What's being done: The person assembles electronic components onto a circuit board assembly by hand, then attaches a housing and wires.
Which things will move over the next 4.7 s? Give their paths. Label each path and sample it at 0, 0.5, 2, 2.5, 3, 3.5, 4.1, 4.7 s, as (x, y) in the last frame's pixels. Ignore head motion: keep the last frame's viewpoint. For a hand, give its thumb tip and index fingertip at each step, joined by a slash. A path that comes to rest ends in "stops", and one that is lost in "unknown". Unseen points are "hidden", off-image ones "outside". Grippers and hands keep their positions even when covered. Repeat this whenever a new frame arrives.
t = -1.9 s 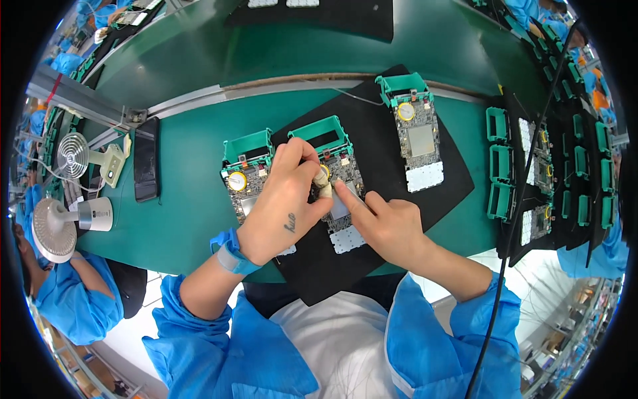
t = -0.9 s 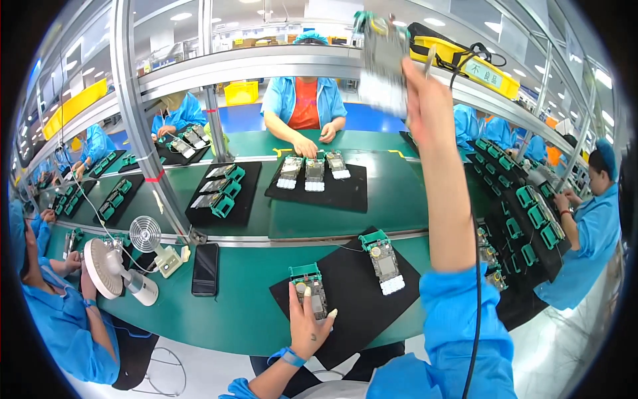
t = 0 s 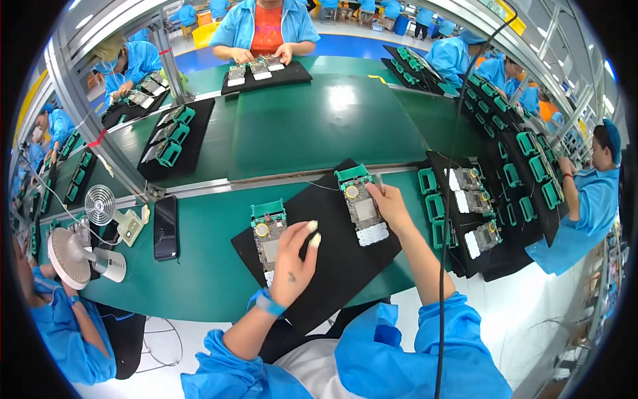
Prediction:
circuit board with green housing: (362, 204) (358, 237) (342, 248) stops
metal tweezers: (380, 186) (366, 237) hidden (354, 245) (350, 250) (359, 248) (359, 242) (345, 248)
left hand: (318, 243)/(314, 225) (339, 236)/(344, 221) (301, 262)/(311, 247) (328, 258)/(334, 246) (326, 260)/(328, 248) (329, 264)/(327, 249) (323, 259)/(323, 245) (322, 258)/(321, 245)
right hand: (370, 186)/(372, 195) (356, 224)/(349, 238) (340, 266)/(341, 250) (345, 249)/(344, 244) (346, 254)/(345, 246) (347, 253)/(352, 242) (358, 248)/(354, 232) (339, 251)/(339, 243)

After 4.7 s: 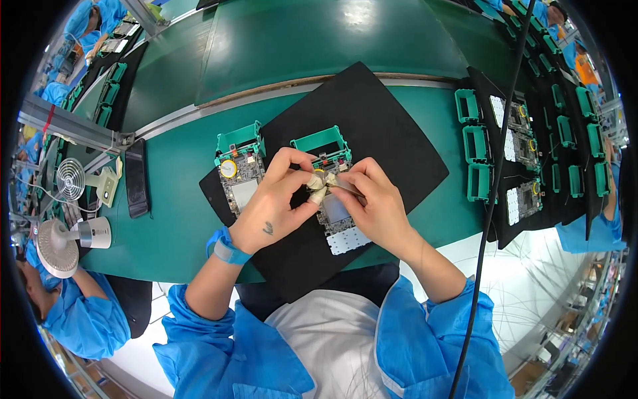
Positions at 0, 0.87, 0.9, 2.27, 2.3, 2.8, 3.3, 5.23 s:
circuit board with green housing: (242, 177) (242, 177) (242, 177) (244, 216) (242, 213) (220, 187) (229, 49) (219, 23)
circuit board with green housing: (334, 193) (334, 193) (334, 193) (325, 204) (320, 202) (296, 188) (278, 56) (273, 34)
black foam mat: (329, 172) (329, 172) (329, 172) (316, 188) (315, 185) (293, 160) (291, 42) (286, 23)
black foam mat: (517, 158) (517, 158) (517, 158) (517, 158) (517, 158) hidden hidden (484, 152)
circuit board with green housing: (512, 114) (512, 114) (512, 114) (512, 114) (512, 114) hidden hidden (485, 104)
circuit board with green housing: (521, 148) (521, 148) (521, 148) (521, 148) (521, 148) hidden hidden (498, 139)
circuit board with green housing: (524, 200) (524, 200) (524, 200) (524, 200) (524, 200) hidden hidden (501, 189)
metal tweezers: (348, 189) hidden hidden (430, 147) (428, 147) hidden hidden (510, 221)
left hand: (314, 201)/(312, 184) (317, 203)/(317, 185) (317, 203)/(317, 185) (248, 243)/(231, 231) (249, 240)/(233, 229) (204, 198)/(197, 181) (214, 44)/(220, 46) unknown
right hand: (339, 192)/(339, 181) (360, 215)/(345, 194) (360, 216)/(345, 194) (410, 154)/(429, 163) (410, 154)/(429, 163) (417, 136)/(418, 141) (401, 37)/(400, 43) (507, 216)/(506, 227)

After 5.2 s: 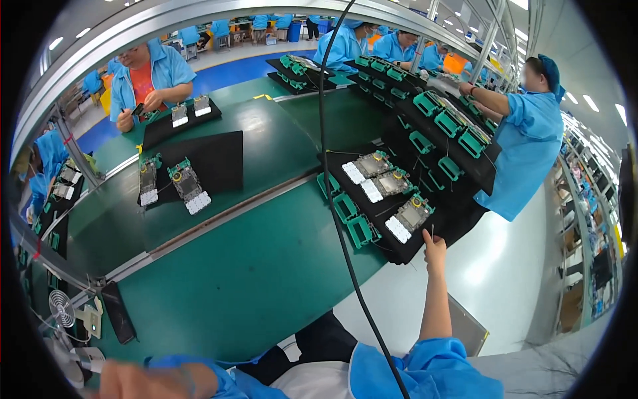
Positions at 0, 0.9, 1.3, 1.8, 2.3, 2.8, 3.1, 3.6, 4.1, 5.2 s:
black foam mat: (384, 201) (319, 236) (285, 283) stops
circuit board with green housing: (366, 167) (288, 220) (269, 296) (264, 296) (262, 305) (254, 303) stops
circuit board with green housing: (387, 186) (325, 225) (291, 267) (297, 253) stops
circuit board with green housing: (410, 216) (374, 237) (326, 240) stops
metal tweezers: (433, 232) (410, 232) (358, 255) (279, 282) (279, 280) (270, 307) (267, 305) (267, 300) (266, 290) (262, 307)
left hand: (94, 377)/outside (236, 257)/(233, 250) (250, 357)/(245, 353) (253, 307)/(250, 294) (252, 316)/(240, 306) (254, 318)/(250, 306) stops
right hand: (426, 231)/(434, 238) (397, 246)/(395, 233) (310, 274)/(300, 262) (277, 290)/(274, 287) (275, 293)/(272, 297) (276, 306)/(264, 301) (273, 303)/(262, 298) (271, 305)/(263, 297) (270, 295)/(264, 288) (267, 306)/(257, 297)

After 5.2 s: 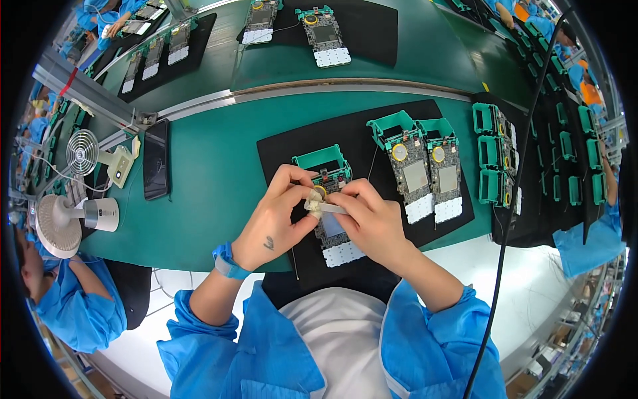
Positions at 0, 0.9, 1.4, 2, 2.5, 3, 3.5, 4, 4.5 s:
circuit board with green housing: (332, 206) (332, 206) (332, 206) (332, 206) (317, 177) (310, 178) stops
circuit board with green housing: (408, 166) (408, 166) (408, 166) (408, 166) (385, 168) (388, 186) (384, 192) (375, 166) (375, 166)
metal tweezers: (332, 208) hidden hidden hidden (402, 188) (400, 167) (410, 179) (382, 193) (404, 179)
left hand: (315, 216)/(312, 200) (315, 222)/(312, 203) (316, 221)/(316, 204) (319, 221)/(318, 201) (344, 209)/(350, 189) (365, 184)/(372, 164) (357, 190)/(366, 173) (359, 198)/(364, 182) (362, 198)/(365, 183)
right hand: (337, 209)/(334, 194) (364, 225)/(347, 200) (364, 227)/(348, 203) (356, 231)/(337, 208) (395, 188)/(408, 179) (400, 171)/(385, 184) (393, 186)/(388, 181) (385, 196)/(384, 185) (408, 194)/(407, 172)

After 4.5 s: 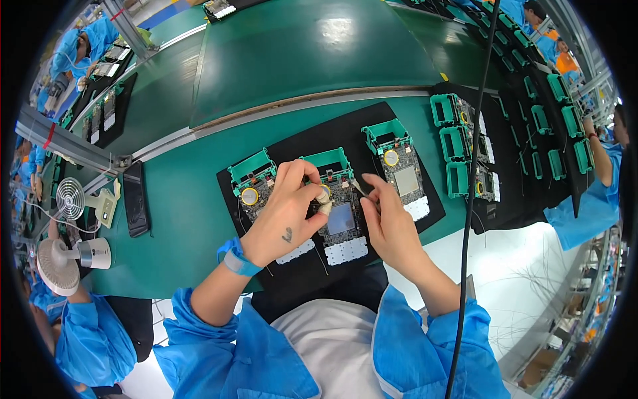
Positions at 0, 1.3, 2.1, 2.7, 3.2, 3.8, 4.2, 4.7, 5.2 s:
circuit board with green housing: (335, 205) (335, 205) (335, 205) (335, 205) (335, 205) (335, 205) (335, 205) (335, 205) (325, 191)
circuit board with green housing: (399, 171) (395, 173) (384, 185) stops
metal tweezers: (360, 189) (421, 166) (409, 176) (390, 187) (394, 179) (411, 175) (413, 171) (415, 168) (416, 165)
left hand: (320, 214)/(319, 199) (348, 199)/(354, 179) (366, 193)/(369, 179) (369, 193)/(373, 177) (371, 187)/(374, 174) (371, 191)/(371, 176) (373, 193)/(372, 177) (373, 194)/(373, 178) (241, 229)/(221, 217)
right hand: (366, 203)/(363, 181) (411, 169)/(416, 162) (398, 185)/(402, 174) (393, 189)/(392, 179) (391, 182)/(393, 174) (417, 188)/(413, 163) (409, 202)/(404, 177) (396, 212)/(390, 188) (415, 175)/(425, 172)

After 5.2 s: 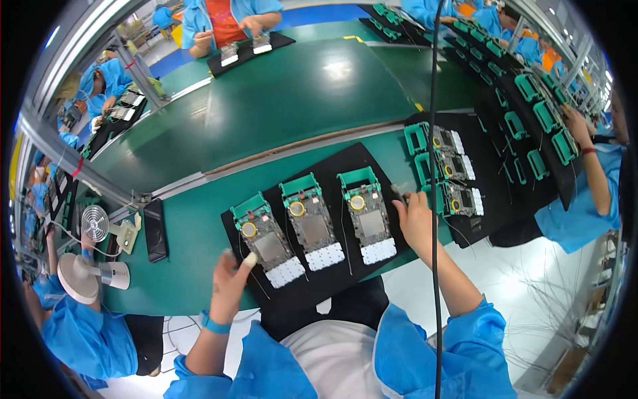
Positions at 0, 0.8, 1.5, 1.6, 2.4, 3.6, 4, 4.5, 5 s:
black foam mat: (317, 229) (243, 62) stops
circuit board with green housing: (266, 240) (249, 97) (249, 97) (249, 97) (249, 97) hidden hidden hidden hidden
circuit board with green housing: (311, 221) (273, 80) (273, 80) (273, 80) (273, 80) hidden hidden hidden hidden
circuit board with green housing: (367, 214) (260, 58) stops
black foam mat: (464, 178) (459, 172) (463, 193) (457, 194) (343, 243) stops
circuit board with green housing: (435, 140) (435, 140) (437, 147) (432, 147) (303, 202) (308, 245) stops
circuit board with green housing: (445, 168) (445, 168) (441, 174) (434, 175) (341, 193) stops
circuit board with green housing: (455, 199) (455, 199) (445, 204) (437, 208) (376, 182) stops
metal tweezers: (399, 194) (467, 139) hidden hidden hidden (335, 223) (303, 258) (311, 246) (311, 243)
left hand: (247, 258)/(230, 248) (218, 122)/(200, 131) (414, 227)/(409, 218) (411, 223)/(400, 211) (282, 216)/(269, 194) (291, 252)/(303, 244) (288, 259)/(297, 246) (291, 255)/(291, 243) (294, 254)/(289, 242)
right hand: (398, 203)/(408, 199) (465, 147)/(473, 154) (491, 227)/(502, 235) (484, 236)/(495, 245) (344, 228)/(332, 211) (331, 236)/(330, 228) (302, 260)/(303, 252) (313, 251)/(309, 241) (311, 249)/(310, 240)

